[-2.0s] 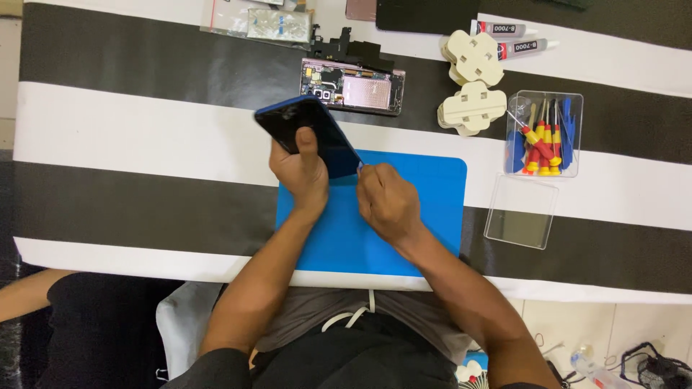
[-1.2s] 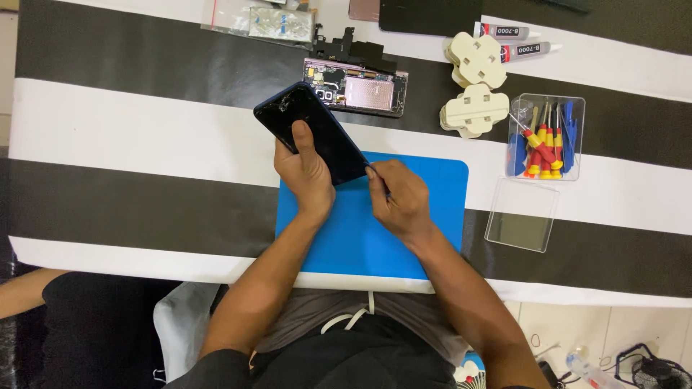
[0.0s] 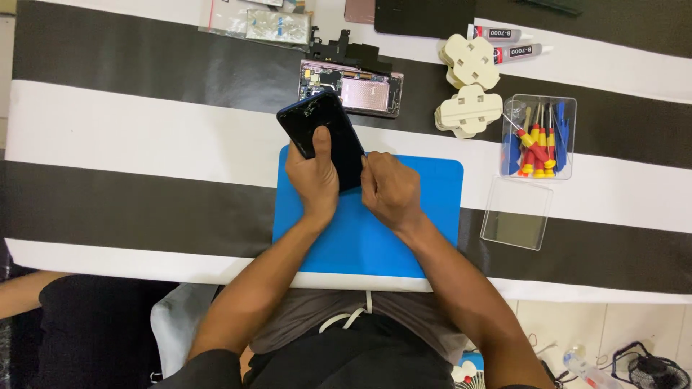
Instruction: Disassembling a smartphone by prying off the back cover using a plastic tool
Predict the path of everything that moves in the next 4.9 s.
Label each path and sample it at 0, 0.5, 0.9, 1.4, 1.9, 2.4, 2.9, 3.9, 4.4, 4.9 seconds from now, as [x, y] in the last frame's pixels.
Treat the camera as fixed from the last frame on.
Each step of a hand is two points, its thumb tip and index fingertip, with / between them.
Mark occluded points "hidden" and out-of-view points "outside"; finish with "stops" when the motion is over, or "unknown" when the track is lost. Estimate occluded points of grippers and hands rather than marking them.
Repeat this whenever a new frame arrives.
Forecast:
cracked black smartphone with blue frame: [323, 140] [335, 151] [337, 149] [349, 160] [355, 156] [343, 163] [354, 166] [370, 171] [357, 165] [339, 170]
blue plastic pry pick: [365, 158] [369, 154] [375, 156] [383, 150] [395, 144] [377, 158] [394, 162] [412, 161] [406, 148] [402, 149]
left hand: [321, 124]/[321, 152] [336, 136]/[333, 164] [354, 150]/[339, 148] [370, 162]/[354, 170] [355, 147]/[349, 163] [359, 153]/[345, 156] [371, 162]/[352, 168] [384, 168]/[367, 175] [376, 154]/[349, 154] [360, 153]/[345, 151]
right hand: [366, 155]/[368, 179] [371, 147]/[373, 174] [374, 155]/[372, 170] [386, 145]/[381, 162] [397, 140]/[391, 145] [377, 163]/[373, 161] [393, 161]/[391, 156] [416, 159]/[412, 157] [418, 146]/[412, 147] [400, 154]/[399, 140]

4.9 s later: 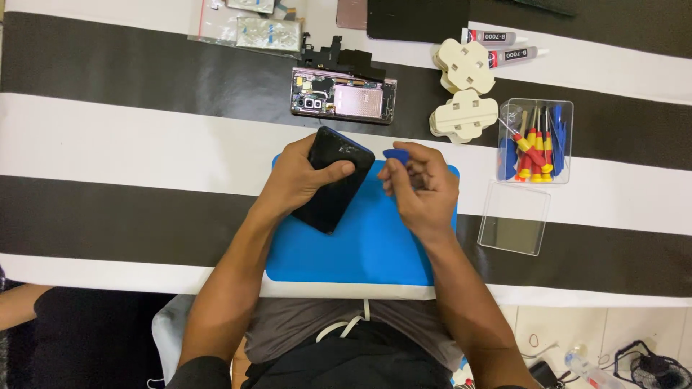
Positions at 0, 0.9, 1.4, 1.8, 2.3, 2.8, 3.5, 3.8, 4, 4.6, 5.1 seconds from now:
blue plastic pry pick: [396, 157] [387, 174] [382, 173] [381, 172] [377, 174] [391, 168] [380, 173] [375, 175] [375, 173] stops
left hand: [353, 161]/[339, 159] [353, 182]/[330, 169] [354, 182]/[332, 169] [355, 185]/[333, 172] [358, 193]/[340, 176] [357, 183]/[337, 170] [347, 152]/[327, 151] [350, 156]/[332, 156] [350, 157]/[332, 157] [353, 163]/[334, 163] [358, 163]/[338, 169]
right hand: [394, 162]/[393, 148] [389, 171]/[381, 167] [380, 169]/[374, 168] [379, 168]/[374, 174] [375, 169]/[369, 177] [389, 166]/[383, 164] [382, 174]/[377, 174] [377, 176]/[374, 175] [377, 177]/[376, 183] [377, 175]/[376, 186] [379, 168]/[379, 189]

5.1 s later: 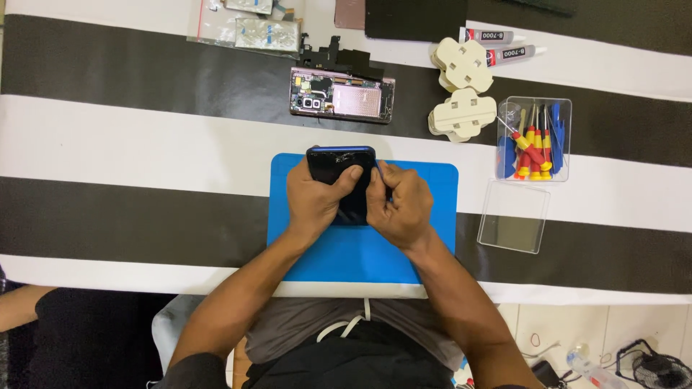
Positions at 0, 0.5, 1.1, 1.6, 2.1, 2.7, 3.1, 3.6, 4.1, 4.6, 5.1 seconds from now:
cracked black smartphone with blue frame: [343, 185] [339, 176] [339, 175] [309, 159] [278, 144] [283, 143] [286, 141] [293, 142] [374, 141] [351, 197] [332, 190]
blue plastic pry pick: [378, 170] [376, 163] [375, 162] [355, 178] [354, 180] [357, 175] [354, 177] [373, 170] [460, 114] [394, 141] [393, 163]
left hand: [357, 162]/[337, 167] [353, 156]/[330, 169] [349, 156]/[326, 171] [316, 137]/[296, 155] [255, 116]/[255, 126] [238, 112]/[255, 124] [241, 120]/[257, 119] [244, 118]/[256, 112] [385, 180]/[379, 190] [383, 202]/[382, 190] [354, 184]/[348, 164]
right hand: [378, 166]/[378, 187] [377, 163]/[381, 184] [376, 165]/[382, 181] [353, 180]/[360, 190] [353, 185]/[359, 190] [353, 177]/[357, 185] [348, 176]/[352, 185] [370, 164]/[368, 169] [461, 117]/[449, 122] [387, 137]/[387, 135] [391, 159]/[385, 163]

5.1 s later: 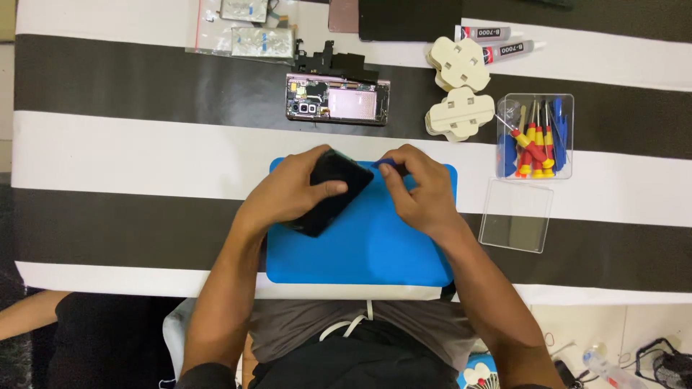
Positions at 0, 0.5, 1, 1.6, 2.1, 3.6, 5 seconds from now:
cracked black smartphone with blue frame: [328, 193] [321, 192] [320, 195] [320, 195] [320, 194] [327, 206] [321, 206]
blue plastic pry pick: [386, 165] [377, 175] [375, 178] [375, 182] [380, 191] [367, 195] [351, 217]
left hand: [348, 187]/[343, 167] [360, 205]/[348, 148] [353, 207]/[343, 156] [350, 210]/[345, 156] [353, 209]/[349, 157] [347, 180]/[342, 164] [337, 187]/[339, 158]
right hand: [384, 161]/[379, 166] [383, 177]/[374, 172] [378, 177]/[376, 179] [378, 184]/[376, 188] [380, 191]/[379, 198] [366, 194]/[364, 196] [351, 216]/[356, 222]

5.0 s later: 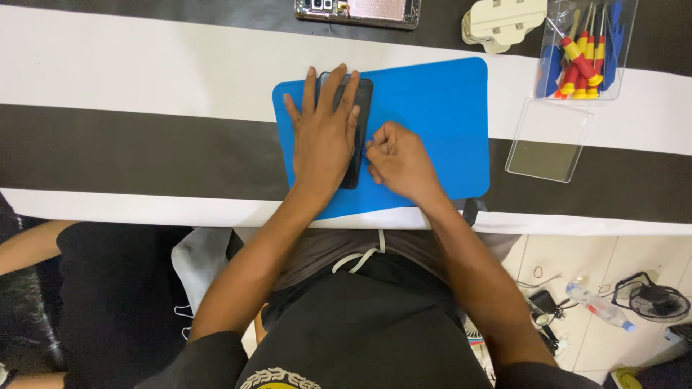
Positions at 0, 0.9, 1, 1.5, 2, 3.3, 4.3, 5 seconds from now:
cracked black smartphone with blue frame: [338, 131] [340, 115] [343, 114] [341, 110] [337, 111] [335, 114] [335, 123] [367, 115]
blue plastic pry pick: [369, 145] [371, 146] [371, 149] [372, 167] [381, 157] [395, 148] [399, 105] [420, 115]
blue silicone work mat: [384, 138] [386, 133] [388, 133] [386, 130] stops
left hand: [357, 108]/[359, 73] [372, 119]/[385, 89] [370, 117]/[381, 91] [368, 110]/[380, 93] [366, 105]/[376, 85] [327, 179]/[366, 113] [355, 168]/[362, 119] [321, 139]/[356, 79]
right hand: [369, 143]/[375, 151] [372, 146]/[380, 156] [371, 142]/[381, 154] [370, 167]/[381, 181] [381, 155]/[385, 167] [395, 144]/[395, 159] [398, 103]/[394, 115] [422, 110]/[416, 115]

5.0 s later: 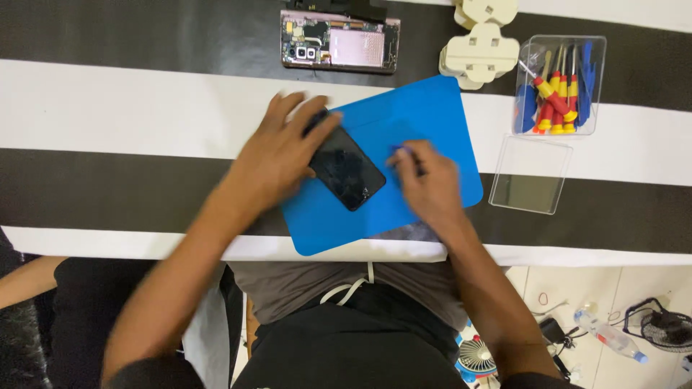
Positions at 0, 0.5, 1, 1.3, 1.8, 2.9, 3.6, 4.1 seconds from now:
cracked black smartphone with blue frame: [341, 160] [326, 159] stops
blue plastic pry pick: [400, 152] [464, 154] [450, 167] [445, 177] [432, 192] [372, 138] stops
blue silicone work mat: [372, 164] [372, 165] [368, 172] [369, 175] [350, 176] stops
left hand: [307, 176]/[336, 121] [294, 196]/[268, 170] [272, 161]/[250, 142] [270, 145]/[263, 138] [252, 112]/[243, 100] [330, 160]/[302, 115] [312, 170]/[350, 142] [286, 180]/[346, 141]
right hand: [402, 148]/[397, 152] [466, 150]/[467, 150] [453, 164]/[453, 171] [450, 173]/[448, 182] [433, 191]/[432, 204] [374, 140]/[368, 125] stops

